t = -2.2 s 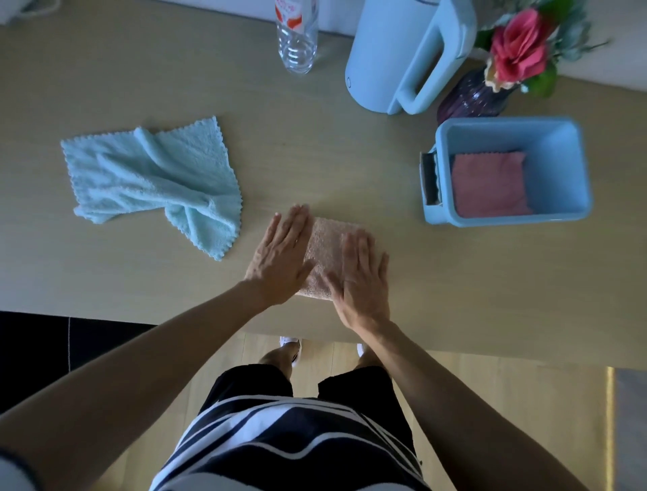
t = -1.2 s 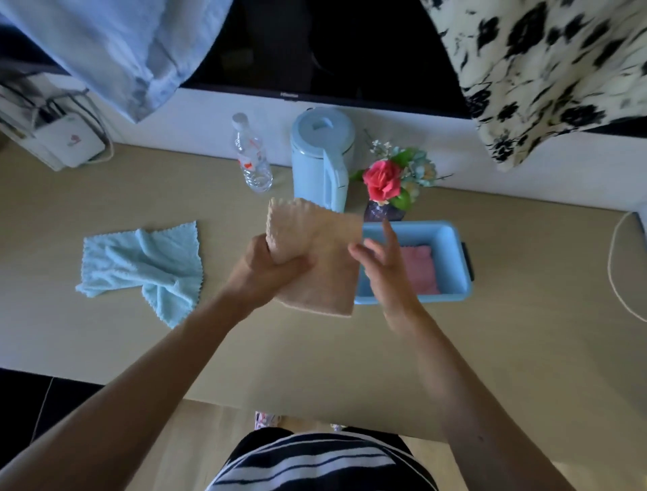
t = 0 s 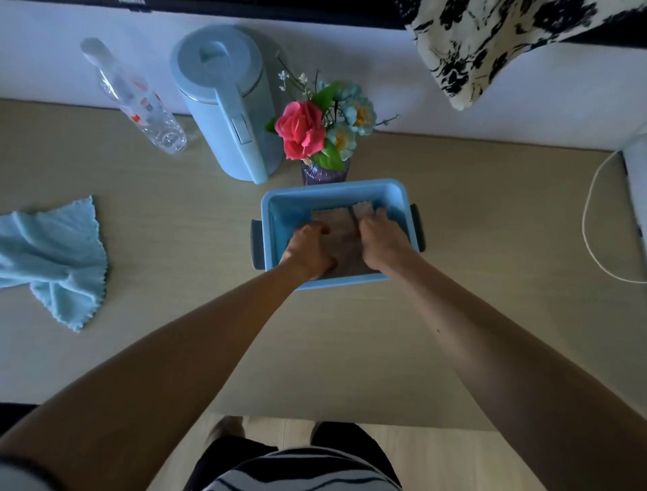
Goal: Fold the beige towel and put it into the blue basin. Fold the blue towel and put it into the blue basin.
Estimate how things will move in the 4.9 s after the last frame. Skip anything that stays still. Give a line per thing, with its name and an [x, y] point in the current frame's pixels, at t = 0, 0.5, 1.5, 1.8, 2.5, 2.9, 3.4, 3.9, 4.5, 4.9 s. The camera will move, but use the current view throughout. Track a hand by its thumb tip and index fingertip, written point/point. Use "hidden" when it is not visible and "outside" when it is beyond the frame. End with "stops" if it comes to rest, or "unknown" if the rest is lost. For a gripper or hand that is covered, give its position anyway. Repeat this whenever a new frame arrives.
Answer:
light blue towel: [45, 255] [45, 255] [45, 255] [45, 255] [25, 302] [51, 306] [95, 257] [40, 189] [126, 315] [148, 302]
left hand: [336, 261]/[328, 230] [336, 263]/[338, 226] [99, 308]/[91, 292] [104, 338]/[94, 315] outside outside outside outside [15, 357]/[13, 358] [59, 287]/[64, 276]
right hand: [376, 238]/[366, 205] [370, 245]/[358, 220] [113, 280]/[143, 224] [90, 309]/[117, 250] outside [0, 297]/[13, 297] [123, 258]/[130, 252] [89, 188]/[91, 175] [182, 359]/[173, 349] [206, 291]/[203, 286]

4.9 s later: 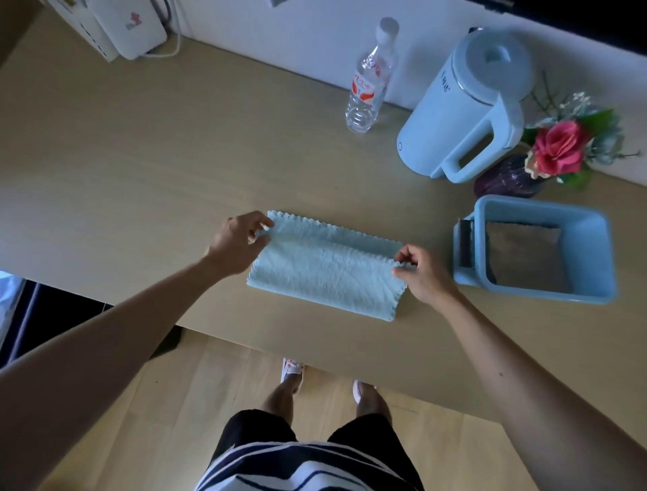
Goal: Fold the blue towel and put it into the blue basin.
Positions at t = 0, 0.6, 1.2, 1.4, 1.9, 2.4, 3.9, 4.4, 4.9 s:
light blue towel: [329, 268] [328, 258] [333, 256] [333, 256] [339, 271] [340, 263] [332, 281] [335, 283] [363, 278]
left hand: [266, 237]/[270, 228] [272, 216]/[275, 205] [329, 277]/[316, 240] [324, 280]/[311, 236] [319, 281]/[339, 263] [309, 347]/[318, 305] [327, 300]/[323, 262] [322, 276]/[287, 251] [338, 290]/[329, 283]
right hand: [393, 272]/[397, 267] [398, 244]/[400, 242] [333, 279]/[349, 245] [348, 285]/[364, 251] [338, 350]/[341, 313] [347, 314]/[353, 319] [334, 293]/[354, 260] [350, 292]/[384, 264] [389, 294]/[395, 297]

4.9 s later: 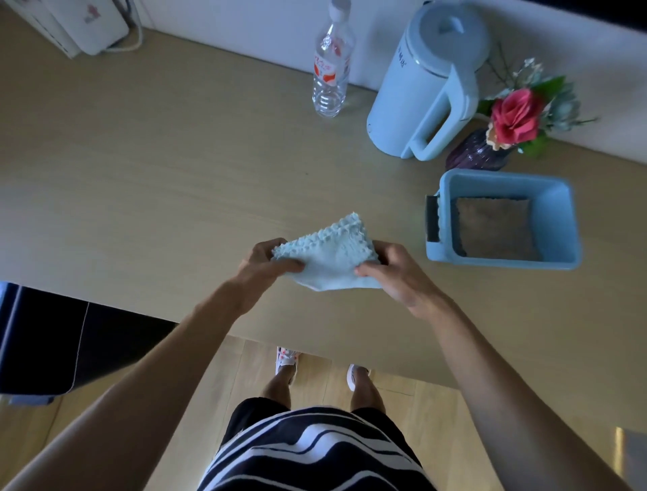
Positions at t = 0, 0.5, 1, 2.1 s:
light blue towel: [330, 257] [499, 262] [604, 237] [504, 224]
left hand: [306, 270]/[298, 265] [503, 250]/[490, 223] [550, 228]/[566, 185] [497, 237]/[496, 207]
right hand: [356, 271]/[361, 273] [545, 245]/[539, 207] [633, 245]/outside [526, 228]/[515, 208]

